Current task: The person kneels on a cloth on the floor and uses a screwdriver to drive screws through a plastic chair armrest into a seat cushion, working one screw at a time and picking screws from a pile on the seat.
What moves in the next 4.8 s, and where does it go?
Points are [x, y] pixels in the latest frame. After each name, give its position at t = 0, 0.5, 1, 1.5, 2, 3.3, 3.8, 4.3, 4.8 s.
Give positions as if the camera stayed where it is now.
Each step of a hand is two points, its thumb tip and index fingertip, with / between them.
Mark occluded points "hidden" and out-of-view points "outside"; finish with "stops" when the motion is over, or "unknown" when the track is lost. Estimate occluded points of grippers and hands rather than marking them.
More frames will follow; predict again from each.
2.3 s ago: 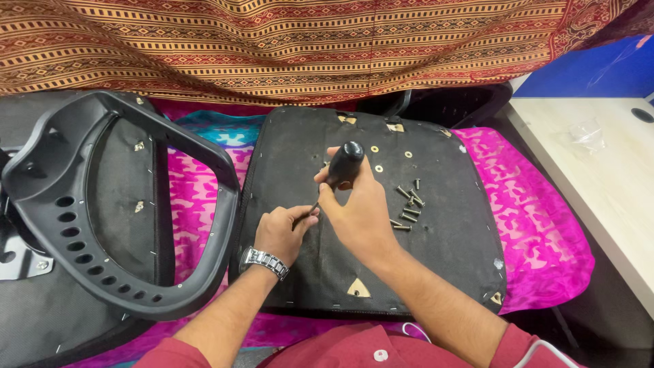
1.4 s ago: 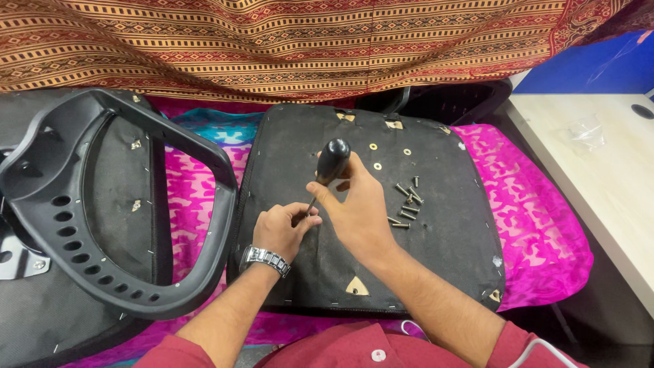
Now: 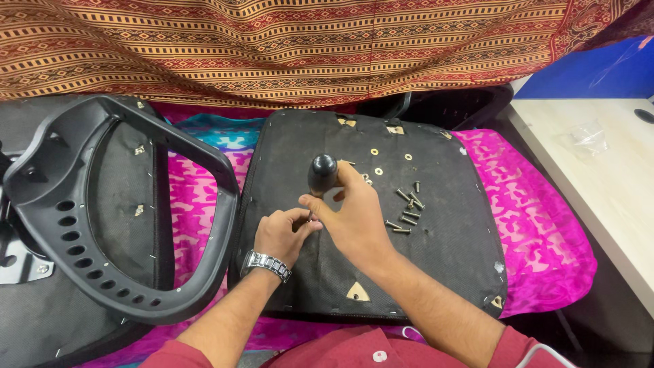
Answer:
black-handled screwdriver: [321, 181] [316, 181] [328, 177] [327, 172] [333, 174] [333, 173] [336, 171] [342, 173] [329, 172]
right hand: [304, 199]/[317, 180] [305, 200]/[315, 181] [312, 192]/[321, 174] [315, 190]/[320, 172] [319, 189]/[323, 158] [317, 187]/[325, 160] [320, 187]/[326, 156] [326, 191]/[334, 159] [320, 193]/[327, 164]

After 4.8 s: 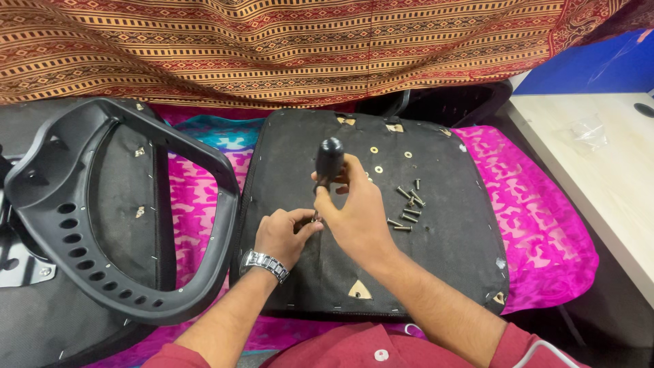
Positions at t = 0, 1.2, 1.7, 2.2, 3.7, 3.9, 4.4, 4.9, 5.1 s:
right hand: [318, 190]/[325, 162] [308, 195]/[318, 168] [313, 187]/[324, 162] [320, 187]/[329, 161] [310, 198]/[315, 171] [314, 185]/[319, 160] [317, 188]/[329, 158] [324, 192]/[329, 162] [307, 193]/[315, 175]

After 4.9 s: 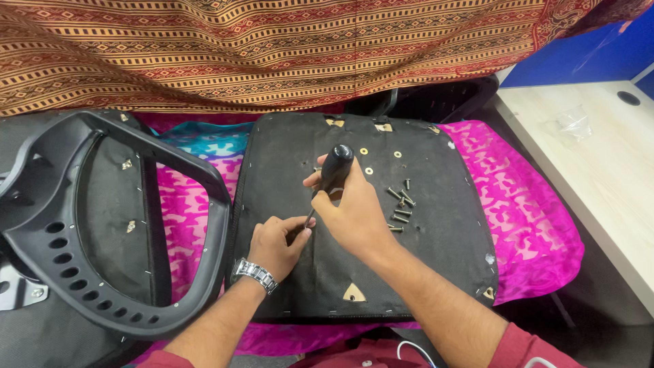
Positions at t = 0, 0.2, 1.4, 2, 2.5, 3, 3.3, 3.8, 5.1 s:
black-handled screwdriver: [332, 175] [317, 178] [306, 170] [326, 169] [320, 166] [318, 167] [323, 163] [322, 171] [334, 175]
right hand: [318, 194]/[322, 163] [301, 195]/[308, 177] [295, 190]/[309, 167] [309, 187]/[316, 152] [304, 185]/[315, 158] [299, 186]/[309, 162] [309, 182]/[317, 152] [304, 190]/[314, 165] [315, 192]/[321, 159]

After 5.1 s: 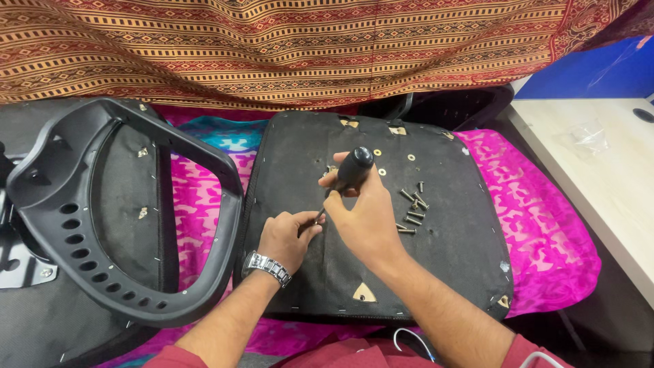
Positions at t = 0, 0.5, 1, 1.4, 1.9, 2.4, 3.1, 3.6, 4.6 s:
black-handled screwdriver: [348, 176] [346, 172] [346, 173] [344, 169] [345, 172] [343, 168] [325, 176] [326, 173] [338, 170]
right hand: [329, 193]/[336, 159] [330, 190]/[337, 161] [325, 188]/[336, 155] [328, 190]/[335, 155] [325, 187]/[333, 157] [325, 184]/[330, 158] [306, 195]/[316, 176] [310, 190]/[322, 174] [316, 185]/[329, 157]

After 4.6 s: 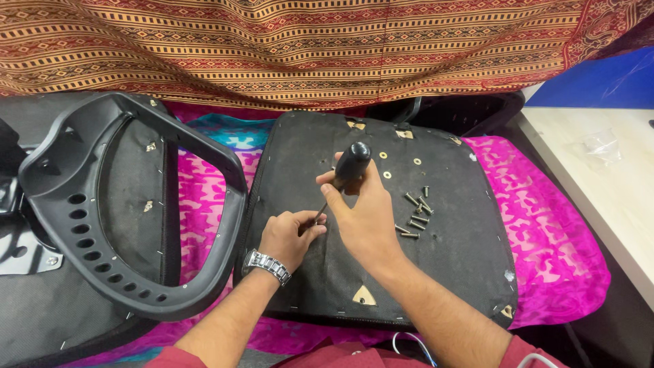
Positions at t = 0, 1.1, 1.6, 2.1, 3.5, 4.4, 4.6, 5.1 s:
black-handled screwdriver: [347, 172] [352, 173] [344, 172] [349, 176] [372, 177] [358, 184] [344, 183] [361, 187]
right hand: [325, 186]/[339, 159] [333, 190]/[338, 163] [331, 193]/[332, 167] [328, 194]/[335, 170] [350, 187]/[359, 167] [335, 195]/[343, 174] [329, 199]/[337, 173] [338, 202]/[349, 171]

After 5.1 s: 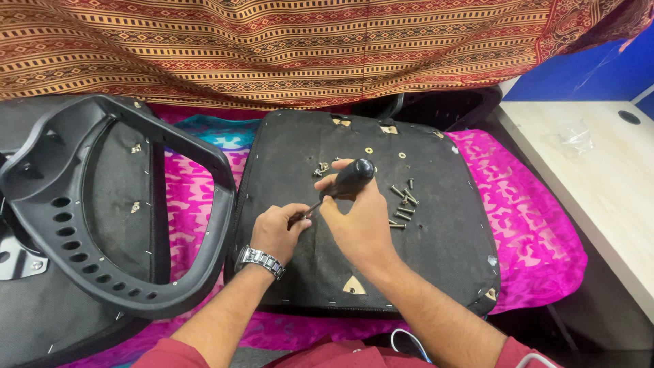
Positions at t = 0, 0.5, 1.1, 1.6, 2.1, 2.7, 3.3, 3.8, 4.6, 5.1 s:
black-handled screwdriver: [346, 182] [340, 183] [341, 187] [339, 184] [363, 189] [366, 219] [397, 217] [396, 222] [393, 230] [394, 233]
long metal screw: [301, 217] [306, 215] [306, 216] [306, 215] [305, 210] [339, 208] [371, 206] [367, 188] stops
left hand: [309, 221]/[306, 210] [312, 218]/[308, 210] [312, 220]/[307, 213] [313, 219]/[309, 211] [309, 213]/[305, 206] [344, 210]/[343, 202] [347, 228]/[348, 225] [305, 222]/[309, 217] [294, 225]/[302, 216] [292, 237]/[302, 224]
right hand: [324, 197]/[334, 166] [316, 200]/[328, 173] [315, 201]/[327, 183] [316, 204]/[325, 176] [330, 190]/[337, 177] [346, 220]/[348, 218] [379, 210]/[378, 207] [381, 215]/[381, 212] [378, 223]/[377, 218] [378, 228]/[377, 222]

